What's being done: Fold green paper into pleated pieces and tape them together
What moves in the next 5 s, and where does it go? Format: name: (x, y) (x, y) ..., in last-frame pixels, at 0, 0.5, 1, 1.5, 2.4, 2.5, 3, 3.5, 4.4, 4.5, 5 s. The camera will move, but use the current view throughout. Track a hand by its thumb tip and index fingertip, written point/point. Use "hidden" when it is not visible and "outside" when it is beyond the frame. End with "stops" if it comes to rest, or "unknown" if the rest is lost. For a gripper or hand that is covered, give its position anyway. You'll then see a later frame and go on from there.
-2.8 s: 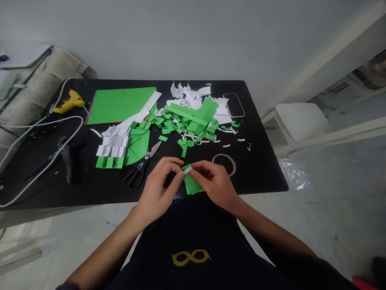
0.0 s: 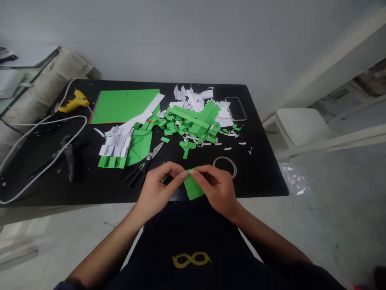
small green paper strip: (191, 181) (178, 159) (183, 162) stops
black-handled scissors: (145, 163) (145, 163) (150, 157) (145, 162) (165, 177) (167, 179) (167, 179) (161, 172) stops
thin roll of tape: (224, 168) (224, 168) (224, 166) (224, 161) (206, 173) (206, 174) (204, 175) (205, 177) (203, 169) (203, 168) (199, 170)
short white-backed tape strip: (189, 172) (179, 152) (182, 153) stops
left hand: (186, 172)/(185, 174) (175, 151)/(177, 154) (147, 160)/(146, 161) (141, 174)/(135, 174) (159, 193)/(150, 176) (157, 190)/(152, 177) (152, 189)/(152, 177) (151, 183)/(147, 173) (151, 185)/(150, 176) (150, 185)/(149, 176) (150, 182)/(147, 174)
right hand: (192, 172)/(189, 175) (209, 163)/(208, 146) (220, 172)/(214, 153) (231, 151)/(219, 141) (199, 198)/(196, 158) (199, 198)/(195, 159) (197, 193)/(193, 161) (196, 187)/(194, 160) (199, 188)/(199, 155) (196, 183)/(198, 154) (196, 183)/(192, 152)

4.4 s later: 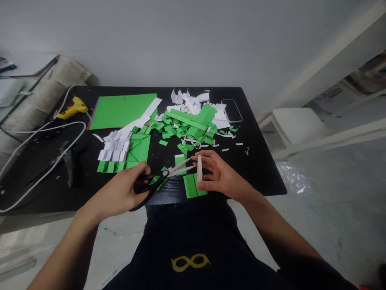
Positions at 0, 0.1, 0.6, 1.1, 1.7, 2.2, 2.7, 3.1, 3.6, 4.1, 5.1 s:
black-handled scissors: (161, 176) (160, 176) (160, 174) (163, 174) (163, 175) (161, 173) (148, 162) stops
thin roll of tape: (200, 171) (200, 169) (196, 171) (198, 171) (198, 170) (200, 175) (224, 168) stops
short white-backed tape strip: (179, 155) (179, 155) (179, 155) (179, 155) (179, 155) (179, 155) (179, 155) (179, 155) (179, 155) (179, 156) (187, 159)
short white-backed tape strip: hidden hidden hidden hidden hidden hidden hidden (197, 162) (180, 169) (168, 170) (156, 152)
left hand: (150, 188)/(149, 179) (149, 188)/(148, 179) (149, 185)/(146, 177) (148, 182)/(148, 177) (147, 183)/(148, 178) (145, 181)/(144, 178) (143, 172)/(136, 172) (145, 170)/(142, 171) (177, 174)/(176, 179) (166, 175)/(166, 181) (174, 173)/(159, 160)
right hand: (196, 189)/(196, 157) (194, 185)/(195, 156) (194, 184)/(190, 154) (196, 184)/(190, 154) (196, 184)/(190, 152) (200, 187)/(193, 161) (215, 176)/(209, 158) (210, 167)/(196, 157) (190, 181)/(176, 163) (182, 168)/(174, 154) (180, 168)/(192, 158)

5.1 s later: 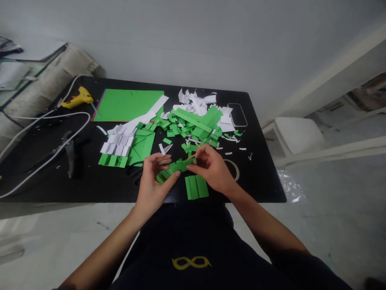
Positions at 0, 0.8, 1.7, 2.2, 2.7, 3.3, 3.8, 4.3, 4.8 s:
small green paper strip: (184, 164) (192, 165) (192, 172) (192, 173) (193, 175) (195, 172) (195, 182) stops
short white-backed tape strip: (192, 160) hidden (200, 181) (199, 183) (199, 184) (203, 182) (199, 192) (197, 190) hidden
short white-backed tape strip: (162, 149) (180, 163) (185, 164) (185, 164) (186, 166) (190, 165) (191, 172) stops
left hand: (178, 172)/(164, 158) (176, 168)/(176, 171) (181, 168)/(181, 174) (181, 168)/(181, 173) (181, 169)/(181, 175) (176, 166)/(178, 170) (186, 173)/(187, 176) (186, 174)/(185, 177) (187, 175)/(188, 178)
right hand: (185, 167)/(197, 159) (189, 166)/(196, 161) (184, 168)/(187, 164) (184, 169)/(187, 164) (183, 168)/(187, 165) (192, 164)/(192, 164) (193, 171)/(193, 173) (194, 168)/(194, 166) (195, 172)/(189, 171)

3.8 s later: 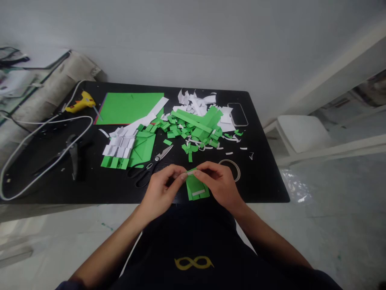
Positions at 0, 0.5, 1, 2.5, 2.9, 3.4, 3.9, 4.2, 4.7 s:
small green paper strip: (195, 183) (194, 180) (193, 180) (192, 183) (192, 182) (184, 176) (186, 170) (188, 170) (181, 166)
short white-backed tape strip: (198, 193) (197, 191) hidden hidden hidden (185, 189) (186, 183) (192, 180) (192, 172)
short white-backed tape strip: (191, 172) (191, 168) (189, 171) (190, 171) (190, 171) (234, 160) (229, 171) stops
left hand: (186, 174)/(187, 177) (185, 174)/(185, 178) (186, 176)/(188, 179) (188, 177)/(188, 182) (187, 177)/(187, 182) (177, 170)/(176, 174) (180, 166)/(179, 168) (187, 175)/(183, 179) (188, 177)/(185, 183)
right hand: (192, 171)/(193, 174) (193, 168)/(194, 167) (194, 173)/(188, 172) (195, 174)/(188, 177) (194, 173)/(190, 176) (227, 155)/(221, 153) (191, 176)/(193, 168) (191, 175)/(194, 168) (195, 170)/(198, 171)

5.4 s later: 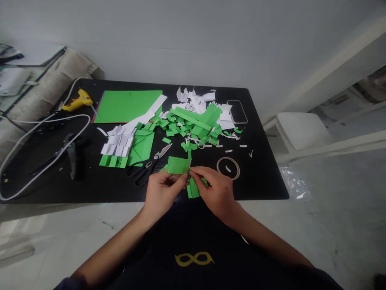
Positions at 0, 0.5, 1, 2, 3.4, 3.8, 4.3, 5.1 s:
left hand: (188, 175)/(187, 179) (187, 174)/(187, 178) (188, 175)/(188, 180) (188, 175)/(189, 182) (189, 175)/(189, 181) (188, 173)/(187, 178) (188, 175)/(183, 186) (187, 173)/(187, 181)

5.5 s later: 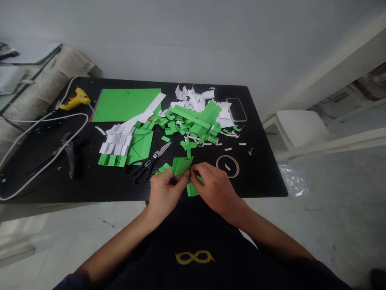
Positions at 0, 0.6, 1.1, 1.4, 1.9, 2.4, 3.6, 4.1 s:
small green paper strip: (182, 165) (180, 161) (170, 159) (169, 159) (170, 159) (171, 161) (130, 171) (132, 168)
creased green paper square: (194, 188) (194, 188) (194, 188) (196, 184) (195, 185) (197, 181) (145, 133) (138, 137)
short white-backed tape strip: hidden (193, 162) (214, 161) (216, 155) (216, 155) (216, 155) hidden hidden
left hand: (187, 173)/(186, 182) (186, 170)/(186, 175) (176, 167)/(176, 173) (174, 168)/(174, 173) (173, 168)/(174, 176) (175, 170)/(176, 175) (133, 176)/(134, 180) (135, 174)/(137, 178)
right hand: (194, 170)/(191, 177) (199, 168)/(196, 173) (219, 159)/(211, 160) (195, 186)/(192, 171) (193, 186)/(196, 175) (191, 179)/(194, 177) (152, 133)/(154, 126) (143, 136)/(141, 131)

